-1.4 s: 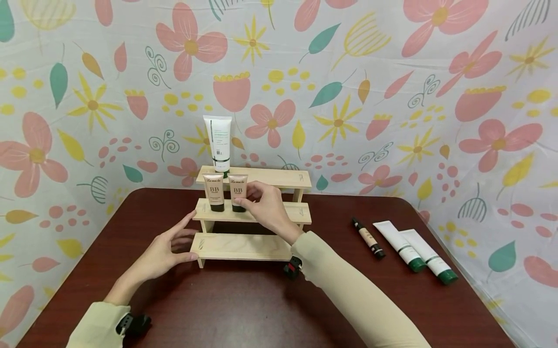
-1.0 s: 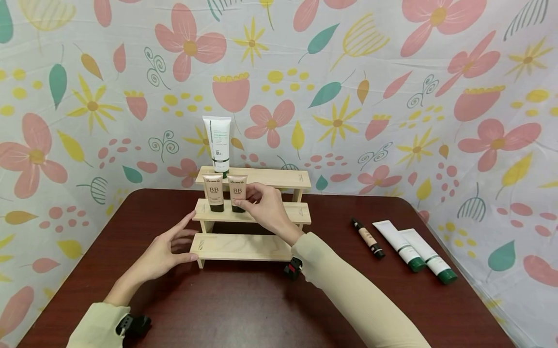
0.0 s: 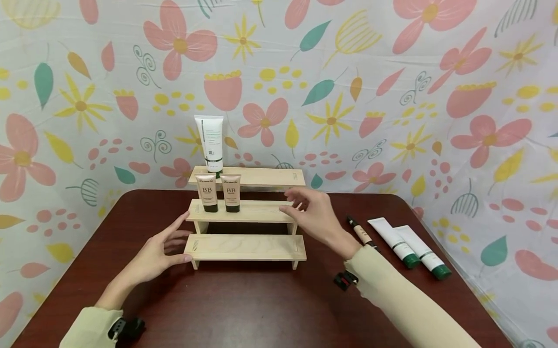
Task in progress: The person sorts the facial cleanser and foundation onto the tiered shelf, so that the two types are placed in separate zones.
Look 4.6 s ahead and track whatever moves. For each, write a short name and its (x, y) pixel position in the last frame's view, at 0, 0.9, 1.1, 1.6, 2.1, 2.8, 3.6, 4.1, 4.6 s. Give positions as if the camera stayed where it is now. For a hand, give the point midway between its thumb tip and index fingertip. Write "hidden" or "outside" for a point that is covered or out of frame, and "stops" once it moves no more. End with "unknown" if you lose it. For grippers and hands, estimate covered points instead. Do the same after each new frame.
black and beige foundation tube: (361, 233) (361, 233) (361, 233) (362, 235) (360, 237) (352, 241) (344, 249) (341, 243) (340, 228)
right hand: (291, 202) (363, 224) (369, 228) (374, 230) (372, 234) (364, 246) (355, 256) (351, 250) (350, 236)

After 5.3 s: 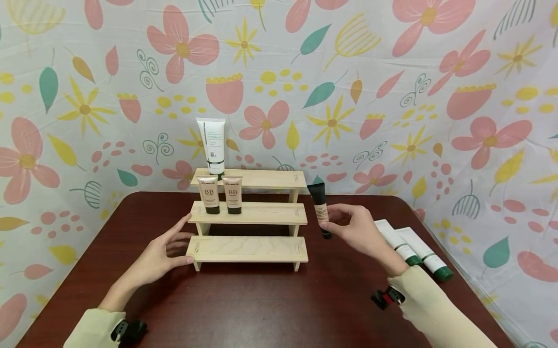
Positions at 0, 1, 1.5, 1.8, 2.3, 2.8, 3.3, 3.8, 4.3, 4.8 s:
black and beige foundation tube: (321, 210) (280, 193) (264, 193) stops
right hand: (330, 218) (286, 199) (271, 199) (266, 200) (267, 200) (267, 199) (275, 198) (300, 211) (327, 225) (370, 228)

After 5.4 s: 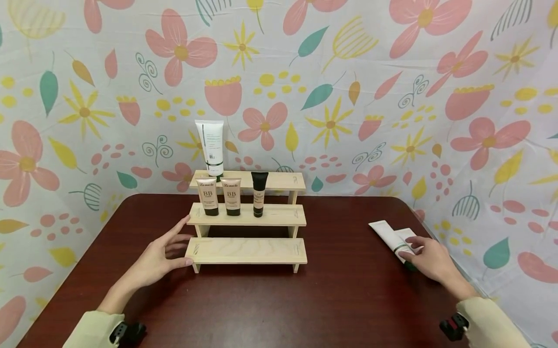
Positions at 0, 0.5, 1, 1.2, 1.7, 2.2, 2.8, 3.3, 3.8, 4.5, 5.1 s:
white cleanser tube with green cap: (392, 242) (390, 241) (370, 246) (367, 246) (355, 249) (354, 248) (351, 246) (347, 216) (331, 181) (311, 161) (289, 146)
right hand: (412, 247) (405, 246) (385, 250) (381, 249) (372, 251) (369, 256) (367, 253) (360, 224) (341, 190) (320, 162) (297, 148)

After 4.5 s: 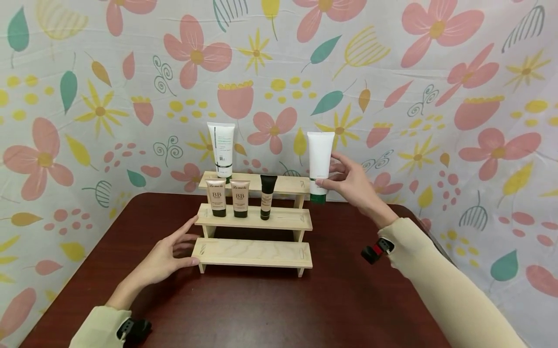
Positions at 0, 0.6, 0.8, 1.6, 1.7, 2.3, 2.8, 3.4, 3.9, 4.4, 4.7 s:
white cleanser tube with green cap: (319, 165) (298, 150) (288, 149) (261, 153) (258, 152) (252, 153) stops
right hand: (329, 167) (306, 152) (296, 153) (268, 153) (266, 153) (261, 155) (262, 157) (289, 163) (338, 214) (389, 246) (422, 253)

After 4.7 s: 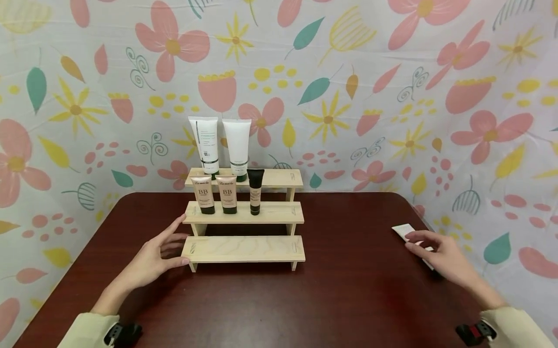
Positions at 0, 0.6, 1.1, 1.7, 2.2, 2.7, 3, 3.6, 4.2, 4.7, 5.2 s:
white cleanser tube with green cap: (414, 243) (414, 243) (414, 250) (390, 259) (388, 261) (385, 263) (386, 263) (381, 267) (357, 253) (341, 228) (331, 204)
right hand: (415, 242) (435, 239) (423, 242) (400, 248) (395, 252) (395, 255) (396, 258) (391, 262) (373, 253) (359, 230) (345, 204)

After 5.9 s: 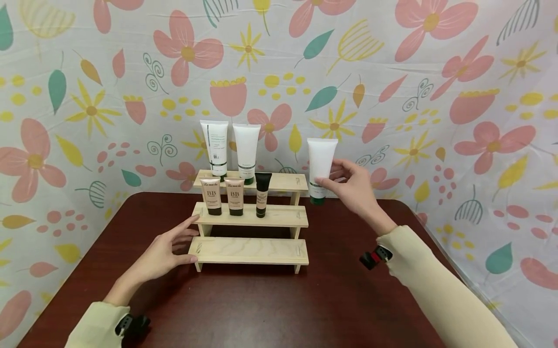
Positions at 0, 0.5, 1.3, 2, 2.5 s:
white cleanser tube with green cap: (320, 169) (295, 155) (274, 148) (277, 152) (278, 152)
right hand: (329, 172) (305, 157) (283, 152) (286, 155) (287, 155)

